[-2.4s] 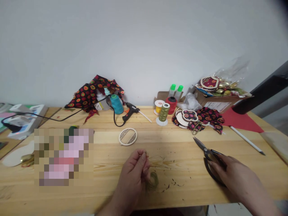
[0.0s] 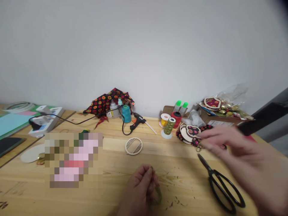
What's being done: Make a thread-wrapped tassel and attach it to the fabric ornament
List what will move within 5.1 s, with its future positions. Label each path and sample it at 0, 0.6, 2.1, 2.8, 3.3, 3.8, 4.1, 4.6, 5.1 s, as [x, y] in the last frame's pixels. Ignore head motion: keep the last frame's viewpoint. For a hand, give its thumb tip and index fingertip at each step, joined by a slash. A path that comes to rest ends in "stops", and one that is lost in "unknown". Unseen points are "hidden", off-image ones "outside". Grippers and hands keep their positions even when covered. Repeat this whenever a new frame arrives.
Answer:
olive green thread bundle: [158, 191] [157, 183] [163, 184] [164, 180] [165, 187] [167, 185] [168, 182] [168, 178] [158, 179]
left hand: [154, 167]/[152, 174] [156, 167]/[161, 177] [163, 174]/[161, 186] [163, 176]/[161, 187] [166, 179]/[164, 192] [168, 178]/[168, 187] [165, 176]/[170, 190] [167, 179]/[170, 188] [159, 169]/[159, 174]

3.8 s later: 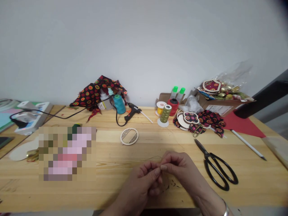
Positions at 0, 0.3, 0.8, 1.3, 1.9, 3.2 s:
olive green thread bundle: [161, 173] [163, 170] [162, 166] [151, 168] [149, 154] [164, 159]
left hand: [162, 166]/[162, 174] [160, 164]/[164, 177] [161, 167]/[165, 175] [153, 158]/[153, 163] [138, 150]/[137, 153] [161, 166]/[168, 155]
right hand: [160, 166]/[163, 169] [162, 161]/[165, 165] [163, 156]/[160, 154] [152, 163]/[144, 155] [166, 156]/[164, 162] [163, 167]/[161, 179]

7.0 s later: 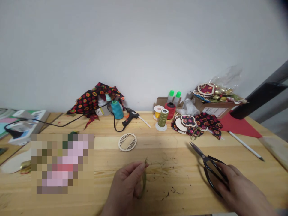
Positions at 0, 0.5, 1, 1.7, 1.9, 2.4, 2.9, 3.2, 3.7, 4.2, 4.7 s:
black scissors: [209, 165] [198, 174] [173, 194] [175, 192] [176, 192] [175, 199] [200, 177] [214, 162] [206, 164] [195, 161] [200, 161]
olive green thread bundle: [144, 179] [144, 179] [152, 173] [153, 173] [153, 173] [144, 178] stops
left hand: [144, 163]/[147, 168] [144, 162]/[146, 166] [153, 169]/[156, 175] [154, 171]/[156, 181] [154, 171]/[155, 180] [142, 163]/[145, 166] [138, 160]/[141, 162] [139, 161]/[142, 163] [141, 162]/[144, 164] [142, 162]/[145, 165] [143, 162]/[146, 165]

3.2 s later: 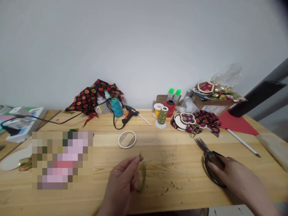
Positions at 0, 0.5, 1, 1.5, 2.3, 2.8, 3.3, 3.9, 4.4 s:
black scissors: [212, 158] [204, 160] [195, 157] [199, 156] stops
olive green thread bundle: [144, 172] [143, 172] [144, 173] [143, 172] [153, 165] [150, 164] [150, 165] [150, 165] [157, 157]
left hand: [139, 157]/[142, 160] [141, 158]/[144, 160] [141, 159]/[145, 161] [143, 158]/[146, 161] [157, 151]/[159, 160] [152, 149]/[154, 152] [151, 149]/[153, 152] [153, 151]/[157, 152] [158, 155]/[162, 165]
right hand: [208, 159]/[213, 161] [202, 162]/[207, 164] [188, 166]/[187, 164] [173, 176]/[171, 184] [167, 155]/[167, 163] [165, 155]/[160, 151] [159, 167]/[157, 159] [160, 188]/[164, 195] [163, 155]/[165, 163]

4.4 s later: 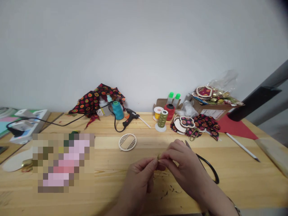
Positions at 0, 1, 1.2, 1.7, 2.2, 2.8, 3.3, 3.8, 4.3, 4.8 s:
olive green thread bundle: [158, 160] [158, 167] [159, 168] [159, 164] [159, 162] [149, 165] [148, 156] [146, 152] stops
left hand: [158, 158]/[162, 168] [159, 160]/[157, 176] [159, 161]/[157, 178] [160, 160]/[163, 169] [162, 167]/[165, 174] [149, 154]/[152, 161] [141, 149]/[144, 150] [131, 145]/[133, 144] [132, 145]/[132, 145] [131, 147]/[132, 150]
right hand: [163, 158]/[164, 166] [157, 164]/[153, 159] [157, 163]/[154, 160] [161, 156]/[163, 163] [159, 160]/[159, 163] [149, 161]/[141, 155] [157, 158]/[156, 165] [165, 157]/[163, 161] [168, 156]/[167, 159] [170, 153]/[170, 163]

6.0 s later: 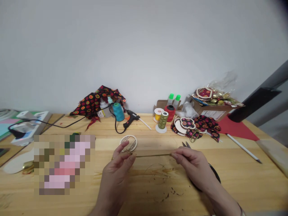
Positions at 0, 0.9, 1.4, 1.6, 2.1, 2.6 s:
olive green thread bundle: [151, 155] [156, 165] [160, 171] [160, 170] [150, 181] hidden
left hand: [134, 154]/[135, 156] [161, 167]/[167, 179] [161, 170]/[162, 179] [161, 170]/[164, 177] [156, 161]/[158, 167] [164, 173]/[169, 182]
right hand: [173, 154]/[172, 161] [162, 172]/[161, 186] [164, 165]/[162, 171] [164, 163]/[162, 168] [190, 161]/[187, 160] [161, 182]/[153, 164]

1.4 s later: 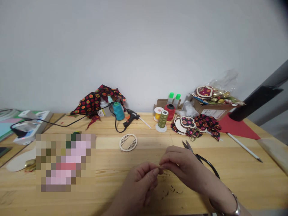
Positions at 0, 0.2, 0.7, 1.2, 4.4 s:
olive green thread bundle: [159, 169] [159, 169] [150, 179] hidden [146, 179]
left hand: [161, 168]/[162, 177] [161, 168]/[163, 175] [155, 159]/[157, 166] [164, 171]/[168, 180] [140, 153]/[142, 155]
right hand: [163, 163]/[161, 169] [163, 161]/[162, 166] [189, 160]/[186, 158] [161, 180]/[153, 163] unknown

